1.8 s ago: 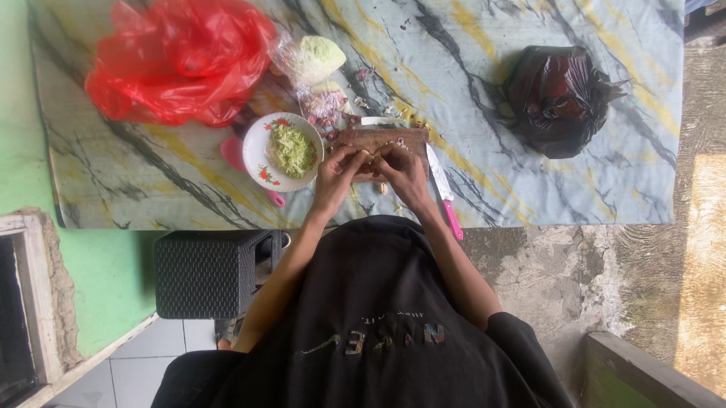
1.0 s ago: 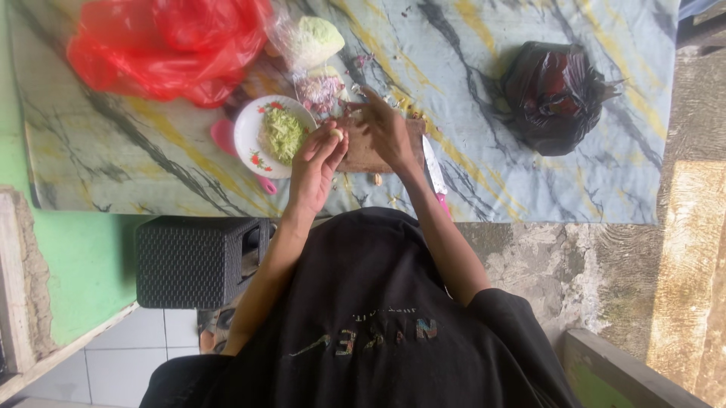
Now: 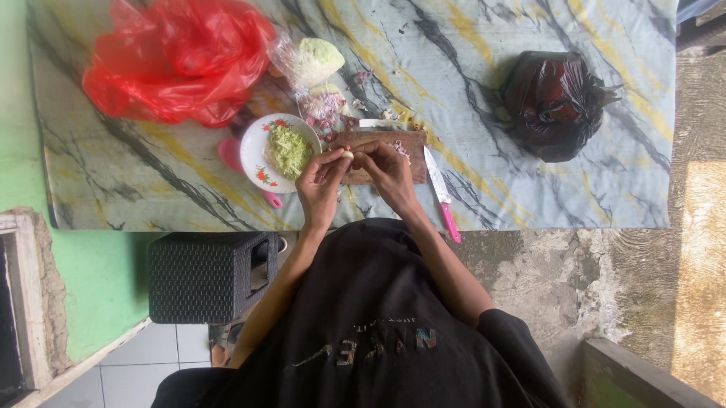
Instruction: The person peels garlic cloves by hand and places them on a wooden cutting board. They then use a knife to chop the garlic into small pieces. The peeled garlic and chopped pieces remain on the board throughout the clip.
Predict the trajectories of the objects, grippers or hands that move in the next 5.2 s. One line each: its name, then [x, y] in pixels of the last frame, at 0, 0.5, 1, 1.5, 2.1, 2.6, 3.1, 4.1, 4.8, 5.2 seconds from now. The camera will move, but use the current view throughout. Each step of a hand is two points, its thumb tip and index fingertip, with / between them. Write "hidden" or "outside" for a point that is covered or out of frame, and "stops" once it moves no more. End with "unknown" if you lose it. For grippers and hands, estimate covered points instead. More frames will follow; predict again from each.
pale garlic clove: [347, 154] [350, 161] [360, 153] [362, 159] [363, 148] [353, 135] [342, 148] stops
left hand: [346, 163]/[341, 151] [348, 170]/[344, 162] [356, 164]/[359, 154] [357, 162]/[359, 147] [362, 156]/[361, 142] [347, 143]/[347, 130] [334, 152]/[340, 144] [335, 152]/[337, 135] stops
right hand: [359, 157]/[353, 152] [359, 161]/[353, 159] [367, 157]/[366, 153] [364, 168]/[361, 152] [370, 156]/[368, 147] [360, 145]/[358, 134] [358, 146]/[350, 141] stops

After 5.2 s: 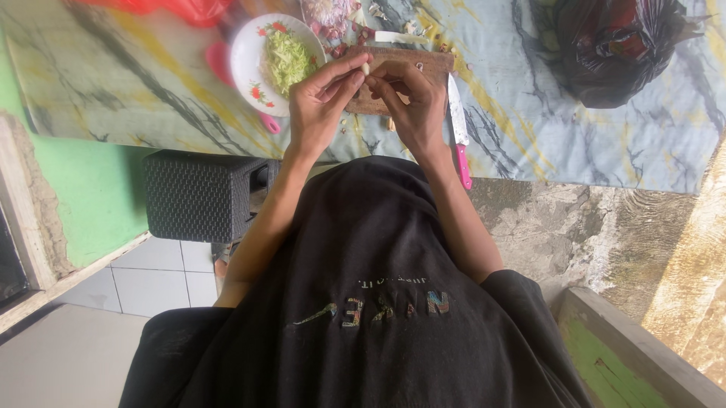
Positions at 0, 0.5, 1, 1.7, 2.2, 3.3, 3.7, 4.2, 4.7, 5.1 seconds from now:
pale garlic clove: [365, 68] [350, 67] [321, 89] [357, 82] [375, 96] [375, 107] [363, 105] [369, 104] [344, 92] [329, 92]
left hand: [360, 79]/[362, 57] [346, 70]/[345, 53] [325, 97]/[322, 81] [349, 80]/[364, 78] [378, 108]/[375, 88] [372, 115]/[370, 102] [364, 114]/[361, 100] [364, 118]/[362, 103] [337, 99]/[348, 84] [327, 98]/[330, 73]
right hand: [372, 81]/[375, 71] [385, 72]/[388, 58] [379, 16]/[386, 29] [436, 131]/[454, 117] [390, 102]/[388, 90] [383, 108]/[387, 101] [371, 110]/[375, 97] [378, 108]/[381, 101] [390, 98]/[388, 97] [351, 103]/[352, 97]

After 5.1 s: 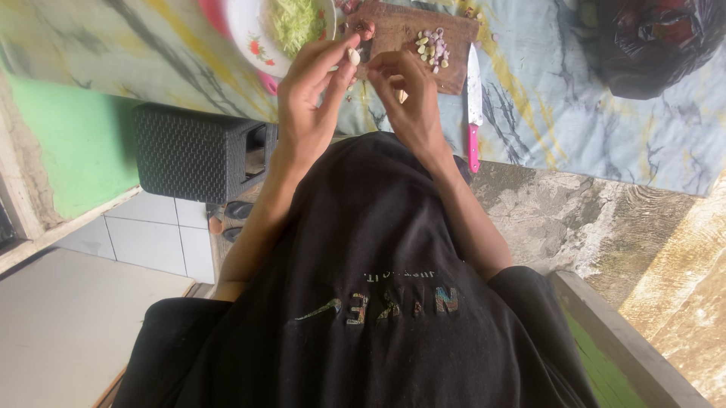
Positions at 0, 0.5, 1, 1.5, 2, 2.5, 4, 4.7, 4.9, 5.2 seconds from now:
pale garlic clove: [354, 57] [377, 70] [383, 83] [384, 85] [386, 83] [386, 87] [397, 154] [431, 79] [452, 67] [445, 67]
left hand: [351, 65]/[357, 35] [366, 86]/[379, 52] [375, 92]/[384, 68] [378, 94]/[386, 71] [378, 95]/[387, 72] [377, 96]/[386, 72] [387, 166]/[392, 153] [418, 87]/[428, 72] [428, 85]/[440, 69] [426, 85]/[436, 64]
right hand: [374, 71]/[375, 64] [380, 74]/[382, 69] [393, 80]/[391, 77] [392, 86]/[396, 83] [393, 87]/[398, 83] [398, 85]/[399, 82] [399, 156]/[396, 156] [438, 84]/[434, 77] [450, 81]/[455, 70] [446, 79]/[453, 69]

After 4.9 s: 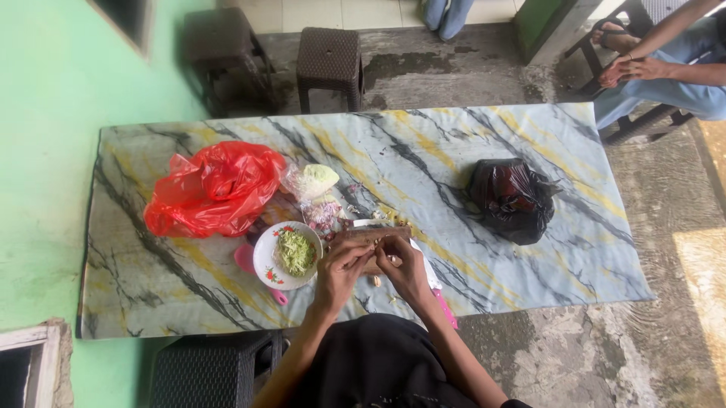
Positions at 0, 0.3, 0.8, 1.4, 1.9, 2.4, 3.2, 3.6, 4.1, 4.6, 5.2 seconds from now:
pale garlic clove: [375, 245] [371, 245] [350, 242] [364, 248] [362, 236] [370, 225] [369, 246] stops
pink-handled kitchen knife: [432, 280] [432, 280] [432, 280] [432, 280] [436, 251] [429, 238] [413, 226] stops
left hand: [367, 256]/[368, 247] [364, 255]/[364, 245] [347, 244]/[350, 232] [359, 251]/[358, 244] [359, 238]/[358, 230] [367, 231]/[362, 219] [366, 252]/[362, 240] stops
right hand: [378, 251]/[380, 246] [375, 251]/[377, 246] [399, 264]/[391, 269] [421, 270]/[427, 259] [447, 266]/[456, 251] [435, 252]/[439, 241] [381, 250]/[380, 242] [379, 250]/[381, 241] [383, 250]/[384, 243] [380, 248]/[380, 240] [379, 245]/[383, 238]

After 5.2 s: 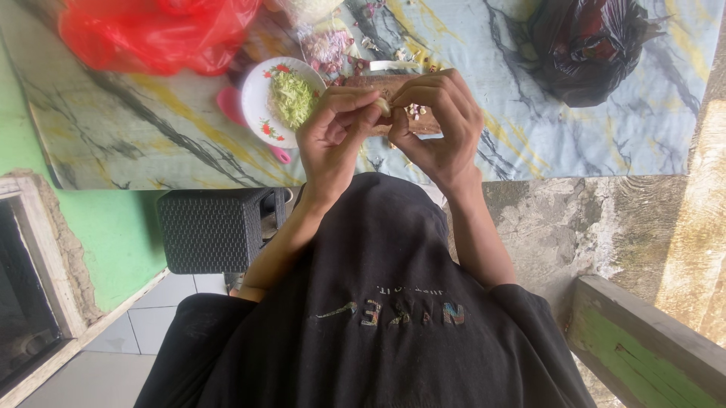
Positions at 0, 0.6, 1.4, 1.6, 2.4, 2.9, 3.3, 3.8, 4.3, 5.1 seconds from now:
pale garlic clove: [382, 104] [374, 112] [356, 112] [340, 102] [370, 112] [359, 127] [358, 109] [374, 107] [379, 98] [375, 103]
pink-handled kitchen knife: [460, 88] [460, 88] [460, 88] [460, 88] [460, 88] [460, 88] [460, 88] [460, 88] [448, 131] [386, 112]
left hand: [374, 112]/[372, 94] [372, 122]/[364, 96] [350, 119]/[349, 99] [341, 111]/[332, 86] [368, 125]/[360, 119] [362, 127]/[356, 128] [356, 112]/[356, 100] [376, 107]/[376, 98] [386, 98]/[384, 93] [373, 104]/[372, 101]
right hand: [395, 105]/[404, 98] [426, 91]/[429, 85] [389, 71]/[385, 64] [352, 116]/[351, 102] [377, 120]/[379, 105] [372, 120]/[370, 109] [366, 112]/[368, 99] [412, 125]/[419, 113] [444, 165]/[455, 158] [404, 145]/[411, 147]

